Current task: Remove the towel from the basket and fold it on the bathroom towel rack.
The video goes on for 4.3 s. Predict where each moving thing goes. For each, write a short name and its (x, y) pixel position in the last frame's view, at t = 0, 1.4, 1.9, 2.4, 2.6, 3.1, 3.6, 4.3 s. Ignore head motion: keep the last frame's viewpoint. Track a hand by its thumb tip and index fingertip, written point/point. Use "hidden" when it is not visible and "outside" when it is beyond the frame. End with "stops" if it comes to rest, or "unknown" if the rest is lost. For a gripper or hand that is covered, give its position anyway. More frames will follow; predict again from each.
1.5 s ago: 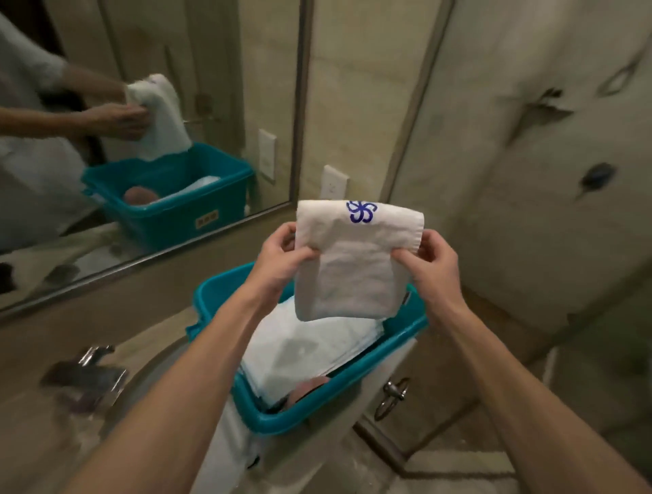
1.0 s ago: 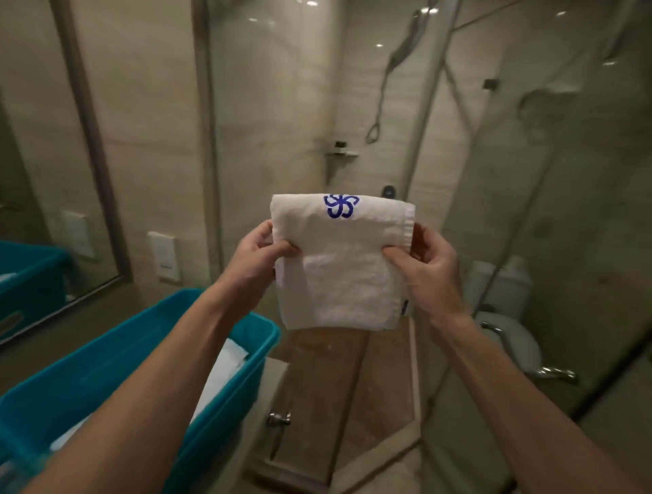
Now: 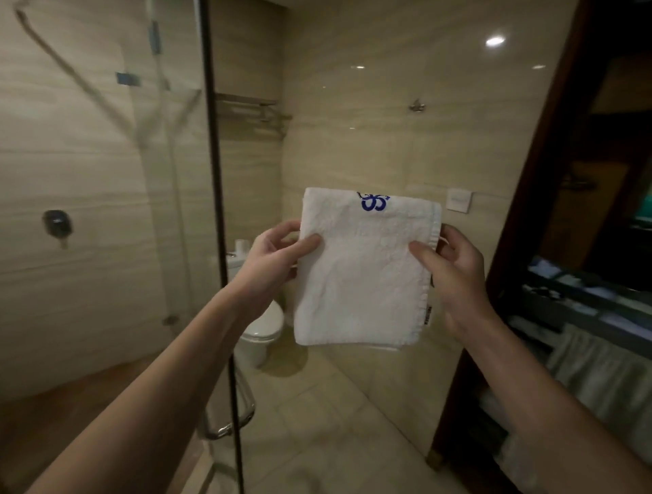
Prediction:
small white towel with blue logo: (367, 268) (384, 175) (316, 164) (287, 156) (278, 150) (252, 140) (215, 116) (201, 71)
left hand: (319, 239)/(320, 231) (352, 167)/(349, 163) (291, 157)/(289, 154) (264, 151)/(262, 148) (254, 145)/(253, 142) (228, 134)/(225, 131) (191, 108)/(188, 105) (184, 52)/(179, 47)
right hand: (414, 246)/(417, 229) (393, 171)/(401, 163) (326, 160)/(329, 154) (294, 154)/(296, 148) (281, 148)/(282, 142) (253, 136)/(254, 131) (219, 108)/(222, 103) (211, 58)/(214, 53)

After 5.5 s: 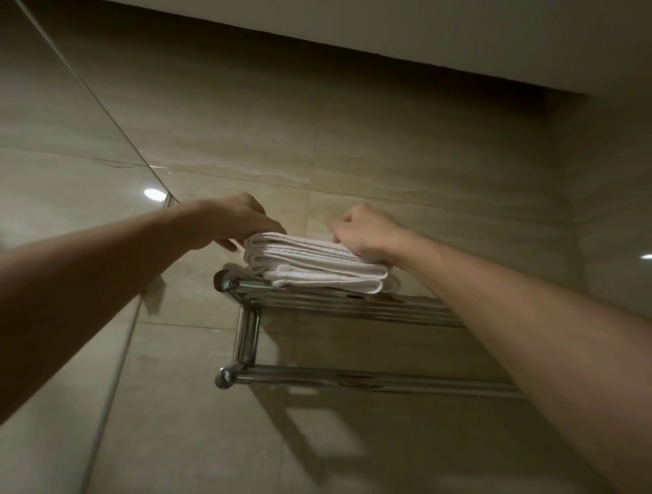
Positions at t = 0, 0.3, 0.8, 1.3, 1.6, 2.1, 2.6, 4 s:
small white towel with blue logo: (314, 251) (314, 259) (479, 282) (479, 282) hidden hidden hidden hidden
left hand: (287, 232)/(273, 241) (305, 232)/(281, 277) (404, 309)/(357, 276) outside unknown
right hand: (328, 217)/(340, 238) (320, 231)/(351, 261) (471, 292)/(469, 272) outside unknown

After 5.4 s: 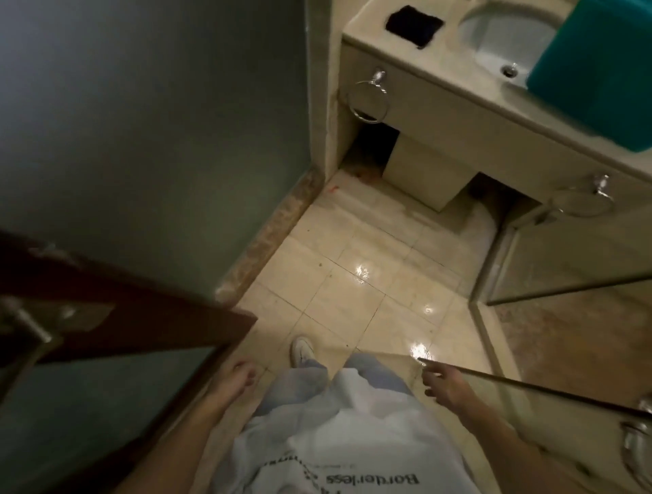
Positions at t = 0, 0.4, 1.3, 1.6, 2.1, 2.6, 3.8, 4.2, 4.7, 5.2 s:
large folded white towel: hidden outside outside outside outside (648, 49) outside outside outside outside
left hand: (249, 370)/(256, 371) (280, 241)/(285, 244) (379, 131)/(381, 136) (512, 20)/(518, 21) outside (646, 8)/(625, 3) (629, 16)/(628, 13) (615, 29)/(605, 34) (642, 9)/(632, 20) outside
right hand: (428, 380)/(425, 380) (416, 332)/(417, 333) (494, 201)/(492, 206) (605, 134)/(609, 125) outside outside outside outside outside outside

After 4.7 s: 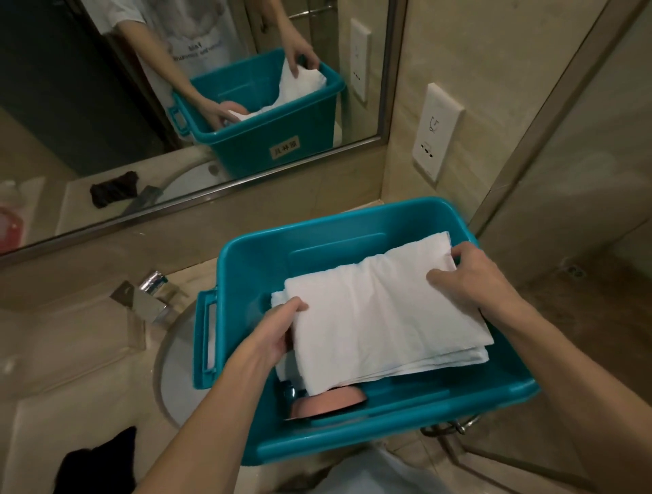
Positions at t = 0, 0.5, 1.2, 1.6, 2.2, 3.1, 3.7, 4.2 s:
large folded white towel: (382, 311) (351, 251) (277, 265) (236, 372) hidden hidden hidden hidden
left hand: (309, 309)/(311, 309) (246, 262)/(242, 242) (88, 269)/(100, 215) (32, 274)/(46, 209) unknown
right hand: (431, 272)/(442, 264) (436, 224)/(450, 200) (409, 237)/(401, 203) (521, 381)/(536, 298) unknown

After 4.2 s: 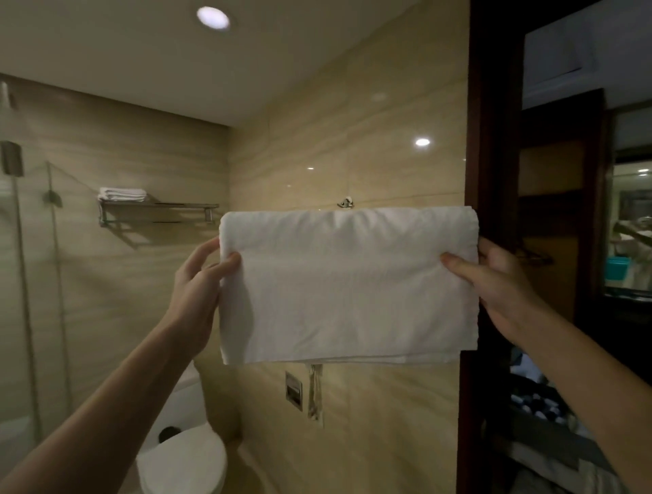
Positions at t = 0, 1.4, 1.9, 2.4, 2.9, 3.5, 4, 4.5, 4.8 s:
large folded white towel: (348, 285) (217, 247) (209, 240) (188, 230) (186, 207) (188, 193) (186, 198) stops
left hand: (238, 259)/(234, 240) (161, 238)/(157, 229) (162, 232)/(161, 224) (146, 221)/(143, 214) (149, 195)/(147, 190) (158, 180)/(153, 176) (164, 184)/(166, 183) (177, 206)/(172, 194) (179, 203)/(175, 194)
right hand: (439, 252)/(446, 237) (255, 231)/(256, 226) (238, 230)/(239, 225) (216, 221)/(217, 219) (212, 200)/(214, 198) (211, 188)/(212, 186) (208, 193)/(209, 192) (196, 207)/(193, 195) (197, 204)/(195, 194)

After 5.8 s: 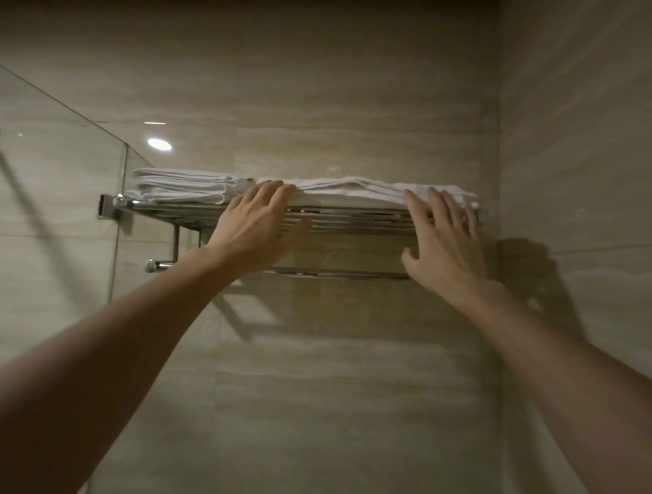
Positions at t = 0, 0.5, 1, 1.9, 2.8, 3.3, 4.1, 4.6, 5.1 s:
left hand: (308, 219)/(293, 183) (204, 487)/(201, 473) unknown
right hand: (406, 250)/(411, 190) outside/(389, 464) outside unknown

